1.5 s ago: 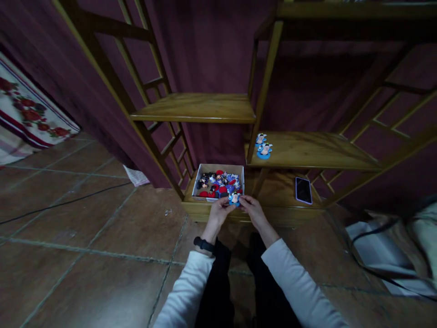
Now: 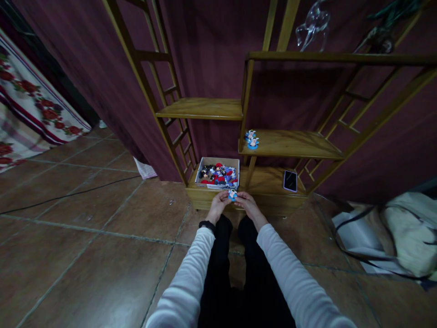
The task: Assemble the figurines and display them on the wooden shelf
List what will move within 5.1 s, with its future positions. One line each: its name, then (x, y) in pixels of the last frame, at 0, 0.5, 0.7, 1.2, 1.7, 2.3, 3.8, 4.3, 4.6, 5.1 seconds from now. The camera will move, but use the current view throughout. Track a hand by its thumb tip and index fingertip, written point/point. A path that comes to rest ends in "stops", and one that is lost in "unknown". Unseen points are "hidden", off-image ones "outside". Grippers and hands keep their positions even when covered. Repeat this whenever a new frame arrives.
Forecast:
blue and white figurine on blue base: (232, 195) (231, 196) (230, 196) (230, 194) (231, 195) (234, 195) (236, 196) (237, 197) (239, 197) (242, 194)
left hand: (233, 201)/(230, 193) (234, 202)/(234, 197) (234, 202)/(234, 197) (235, 200)/(232, 193) (238, 201)/(233, 194) (237, 201)/(234, 194) (237, 203)/(234, 192) (236, 203)/(236, 191) (234, 204)/(237, 191) (235, 200)/(240, 189)

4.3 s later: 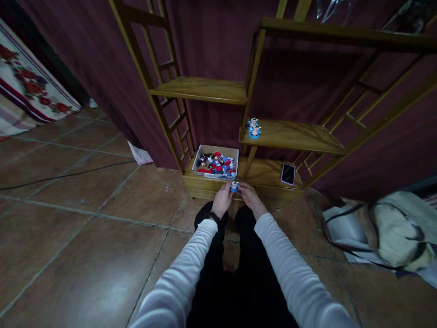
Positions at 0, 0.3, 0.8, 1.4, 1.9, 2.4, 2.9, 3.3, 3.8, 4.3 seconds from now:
left hand: (232, 193)/(233, 181) (231, 193)/(235, 181) (232, 190)/(237, 179) (234, 190)/(237, 179) (234, 191)/(235, 178) (234, 187)/(234, 184) (230, 185)/(229, 186) stops

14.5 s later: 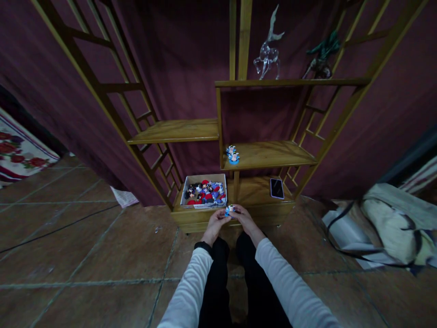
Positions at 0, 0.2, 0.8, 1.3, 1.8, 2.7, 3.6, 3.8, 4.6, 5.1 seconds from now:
blue and white figurine on blue base: (229, 210) (231, 211) (232, 212) (232, 214) (234, 214) (248, 191) (301, 149) (301, 151) stops
right hand: (230, 214)/(231, 207) (232, 214)/(232, 207) (232, 214)/(233, 209) (232, 216)/(233, 211) (233, 218)/(234, 212) (248, 193)/(249, 187) (300, 150)/(302, 147) (300, 152)/(303, 149) (304, 155)/(299, 151) (297, 158)/(293, 155)

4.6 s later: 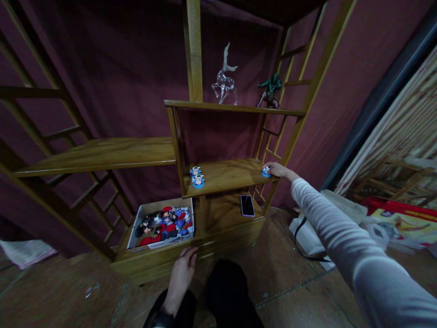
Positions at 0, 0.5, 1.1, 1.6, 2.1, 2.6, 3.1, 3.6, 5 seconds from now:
round blue figurine base: hidden hidden hidden hidden hidden hidden (156, 220) (130, 227) (129, 226)
left hand: (195, 255)/(199, 249) (190, 254)/(193, 248) (135, 231)/(132, 230) (125, 223)/(122, 221) (124, 222)/(121, 219) (134, 220)/(133, 217) (156, 219)/(155, 218) (136, 225)/(131, 225) (131, 227)/(129, 223)
right hand: (267, 174)/(263, 170) (261, 180)/(258, 176) (184, 228)/(180, 228) (169, 232)/(163, 235) (165, 232)/(163, 230) (166, 230)/(163, 229) (165, 218)/(158, 219) (185, 210)/(182, 210) (174, 223)/(176, 224)

